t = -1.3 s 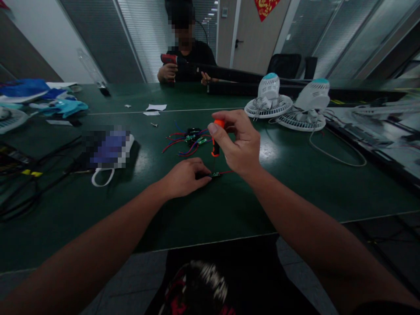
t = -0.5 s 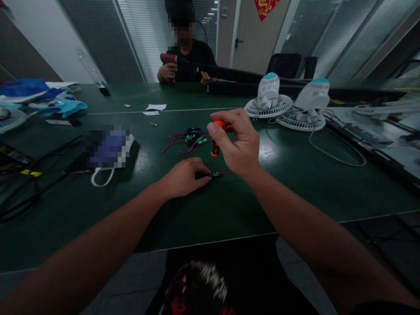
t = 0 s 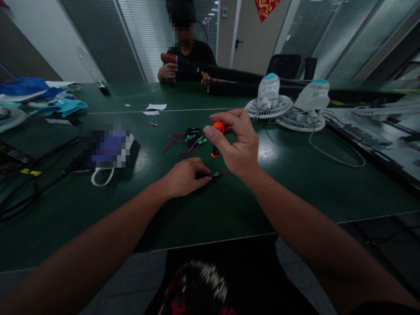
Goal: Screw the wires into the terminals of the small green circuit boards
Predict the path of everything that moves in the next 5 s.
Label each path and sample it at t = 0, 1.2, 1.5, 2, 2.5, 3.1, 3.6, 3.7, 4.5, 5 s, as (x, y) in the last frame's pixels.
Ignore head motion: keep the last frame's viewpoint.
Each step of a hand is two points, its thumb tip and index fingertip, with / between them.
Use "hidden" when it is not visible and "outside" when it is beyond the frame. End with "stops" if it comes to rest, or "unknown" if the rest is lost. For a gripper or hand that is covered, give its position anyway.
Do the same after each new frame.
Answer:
right hand: (208, 130)/(209, 121) (213, 129)/(209, 118) (208, 132)/(208, 117) (205, 137)/(205, 116) (204, 138)/(205, 116) (202, 143)/(204, 114) (202, 147)/(203, 115) (202, 147)/(204, 115) (207, 135)/(205, 118) (210, 134)/(204, 115)

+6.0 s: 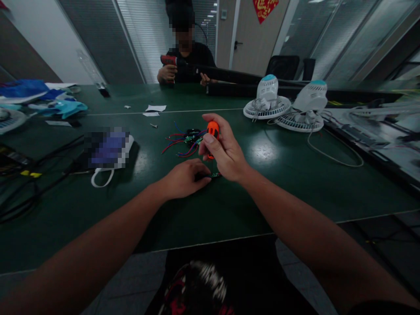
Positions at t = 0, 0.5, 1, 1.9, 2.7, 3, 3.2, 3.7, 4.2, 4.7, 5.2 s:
orange and black screwdriver: (211, 146) (211, 145) (199, 146) (226, 141) (225, 143) (224, 143) (224, 144) (224, 144) (222, 145) (200, 154) (219, 145)
right hand: (205, 138)/(202, 118) (204, 139)/(202, 118) (196, 146)/(191, 140) (224, 122)/(221, 124) (246, 109)/(220, 142) (245, 110)/(219, 143) (244, 110)/(218, 141) (236, 111)/(212, 140) (237, 112)/(216, 143) (201, 138)/(202, 163) (215, 125)/(212, 141)

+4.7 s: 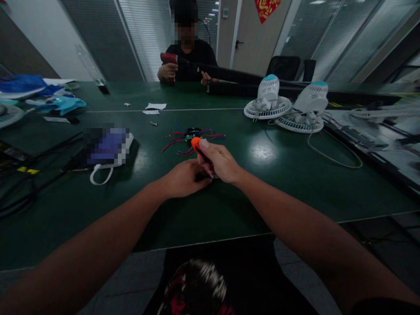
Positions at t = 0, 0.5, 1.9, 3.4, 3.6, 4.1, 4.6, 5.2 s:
orange and black screwdriver: (201, 153) (220, 143) (221, 146) (220, 146) (220, 146) (215, 147) (205, 149) (212, 144)
right hand: (203, 136)/(203, 162) (217, 124)/(214, 140) (224, 123)/(215, 141) (223, 124)/(214, 142) (222, 124)/(213, 142) (210, 134)/(207, 149) (196, 148)/(202, 158) (201, 141)/(204, 142)

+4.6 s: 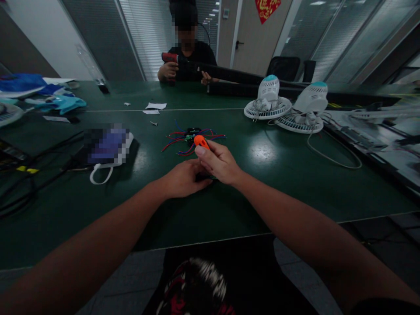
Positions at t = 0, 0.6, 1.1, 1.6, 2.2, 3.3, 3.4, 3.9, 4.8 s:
orange and black screwdriver: (205, 149) (213, 144) (227, 144) (226, 134) (230, 141) (226, 150) (226, 149) (221, 150) (217, 153)
small green circuit board with wires: (214, 179) (217, 176) (218, 179) (212, 168) (197, 155) (193, 148) (193, 148) (189, 147) (186, 146)
left hand: (209, 182)/(214, 177) (209, 181)/(212, 178) (210, 181)/(212, 178) (205, 172)/(205, 170) (201, 162)/(202, 158) (198, 151)/(201, 151) (198, 151)/(200, 151) (196, 151)/(195, 149) (190, 152)/(188, 148)
right hand: (196, 148)/(203, 158) (202, 141)/(204, 142) (228, 119)/(224, 133) (224, 114)/(237, 122) (236, 129)/(239, 133) (226, 145)/(229, 148) (226, 145)/(229, 148) (219, 147)/(224, 149) (221, 143)/(219, 158)

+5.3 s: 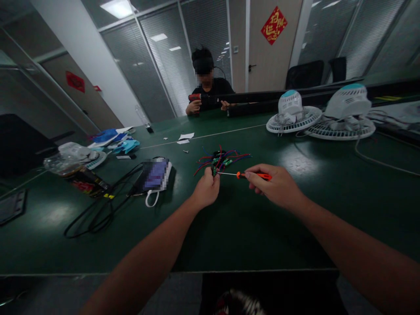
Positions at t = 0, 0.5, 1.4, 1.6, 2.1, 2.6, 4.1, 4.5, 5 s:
right hand: (245, 174)/(243, 178) (246, 170)/(243, 171) (248, 170)/(246, 164) (247, 172)/(247, 163) (250, 168)/(246, 163) (247, 171)/(250, 160) stops

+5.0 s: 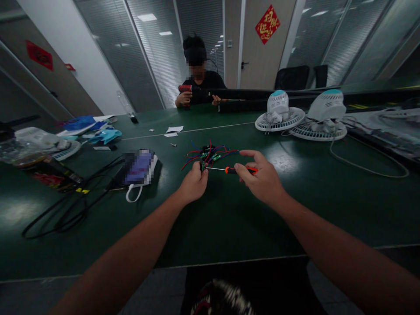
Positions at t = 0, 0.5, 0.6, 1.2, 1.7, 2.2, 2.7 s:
right hand: (236, 165)/(239, 155) (235, 163)/(237, 158) (236, 163)/(236, 160) (237, 166)/(239, 158) (239, 166)/(239, 159) (237, 165)/(238, 162) (235, 166)/(236, 163)

